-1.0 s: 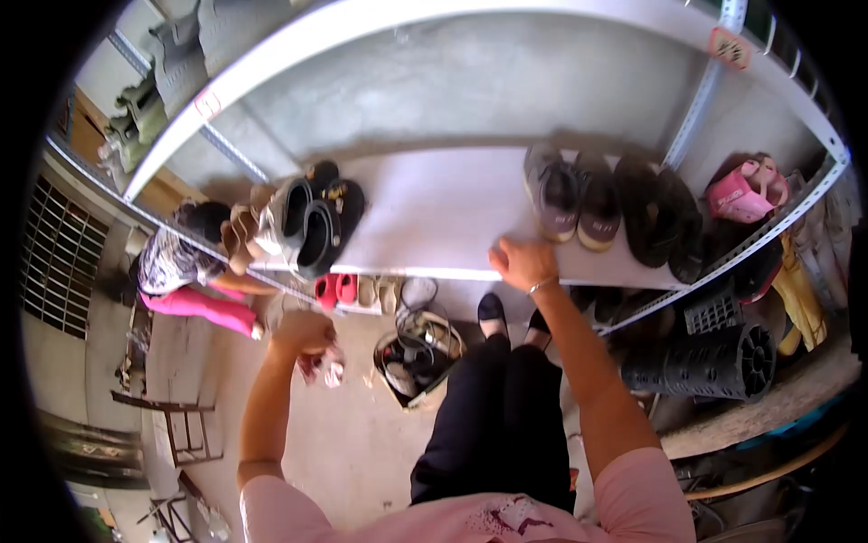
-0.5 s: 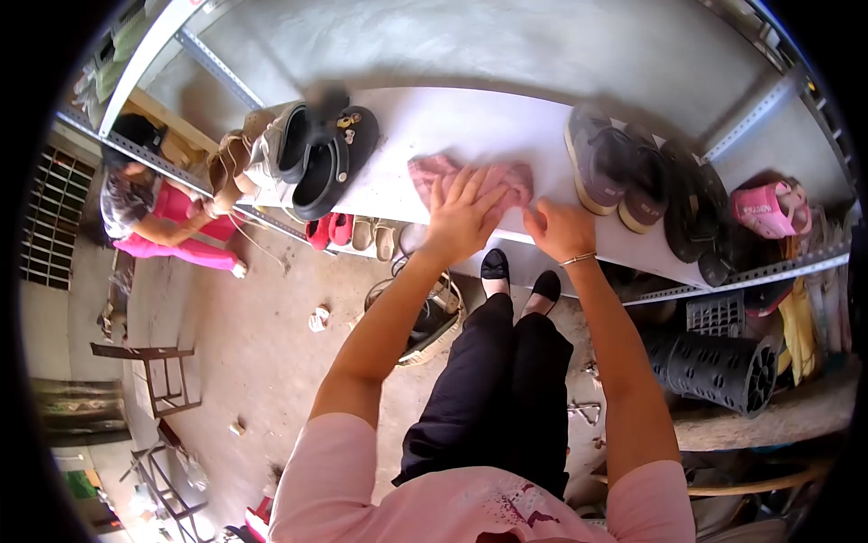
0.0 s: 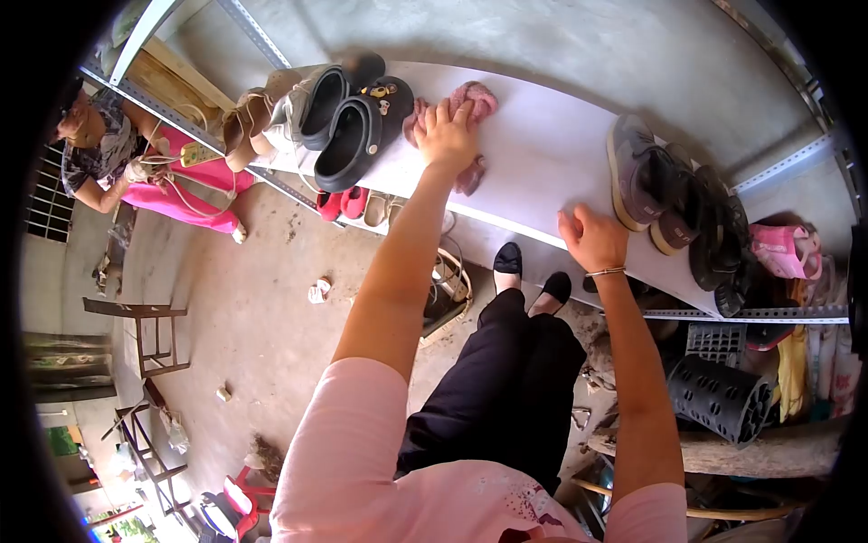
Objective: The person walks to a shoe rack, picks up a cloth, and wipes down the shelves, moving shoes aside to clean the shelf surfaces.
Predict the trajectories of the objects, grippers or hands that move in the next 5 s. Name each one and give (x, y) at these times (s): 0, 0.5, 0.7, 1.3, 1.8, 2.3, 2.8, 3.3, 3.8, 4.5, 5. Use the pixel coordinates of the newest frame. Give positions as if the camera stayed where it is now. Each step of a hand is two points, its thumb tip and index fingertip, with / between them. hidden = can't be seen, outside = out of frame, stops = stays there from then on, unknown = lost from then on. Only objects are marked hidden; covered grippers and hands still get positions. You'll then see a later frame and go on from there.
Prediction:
pink cloth: (458, 125) (350, 311) (393, 213) (508, 100) (471, 177) (408, 164) stops
black clog with charms: (362, 133) (362, 133) (362, 133) (362, 133) (362, 133) (362, 133) (375, 117) (365, 107) (375, 57) (577, 149) (583, 151)
black clog with charms: (334, 100) (334, 100) (334, 100) (334, 100) (334, 100) (334, 100) (344, 82) (335, 76) (325, 52) (514, 117) (519, 120)
left hand: (476, 122)/(469, 103) (366, 285)/(367, 277) (387, 231)/(385, 200) (532, 102)/(524, 85) (474, 197)/(486, 178) (409, 201)/(415, 178) (348, 114)/(331, 89) (341, 90)/(330, 81) (368, 32)/(386, 10) (568, 118)/(535, 98) (548, 133)/(539, 126)

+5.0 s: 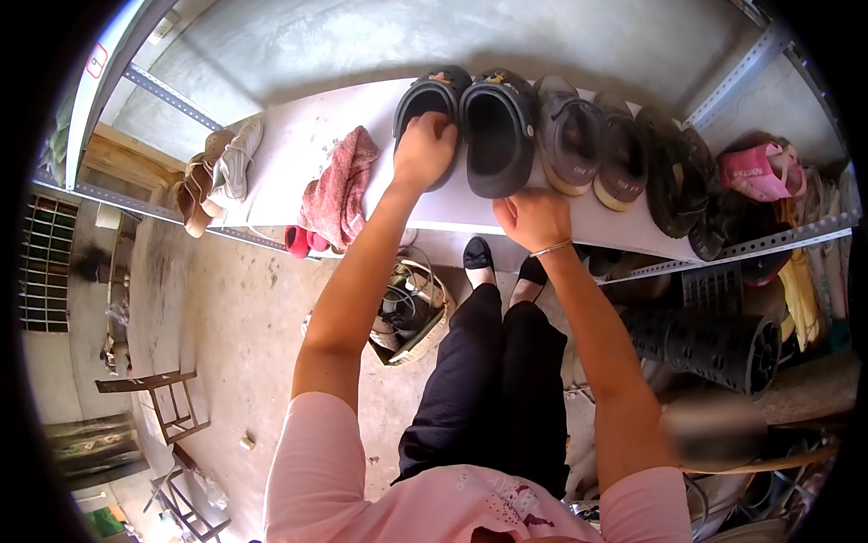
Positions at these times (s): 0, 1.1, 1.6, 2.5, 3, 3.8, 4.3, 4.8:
pink cloth: (339, 190) (328, 175) (304, 211) (301, 182) (320, 201) (339, 259) (452, 322) (567, 284)
black clog with charms: (427, 119) (426, 139) stops
left hand: (452, 124)/(445, 119) (338, 169)/(339, 142) (310, 223)/(309, 198) (307, 169)/(302, 156) (337, 197)/(330, 175) (310, 251)/(308, 243) (396, 352)/(408, 332) (399, 400)/(410, 395)
right hand: (501, 197)/(515, 207) (492, 205)/(513, 215) (489, 203)/(515, 215) (492, 204)/(515, 213) (487, 203)/(512, 215) (489, 204)/(513, 212) (431, 310)/(421, 306) (592, 242)/(568, 239)

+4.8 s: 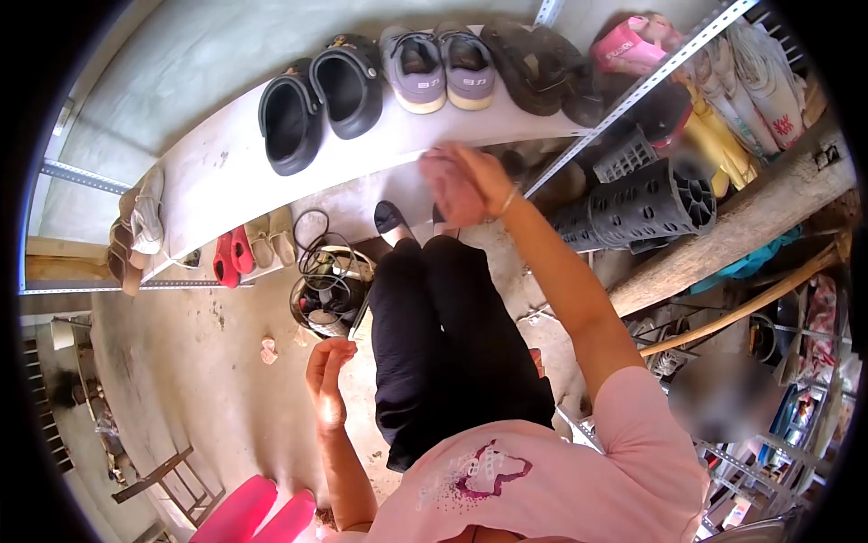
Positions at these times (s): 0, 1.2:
pink cloth: (453, 187) (776, 49)
left hand: (335, 350)/(345, 343) (384, 314)/(385, 304)
right hand: (459, 141)/(438, 148) (765, 44)/(791, 68)

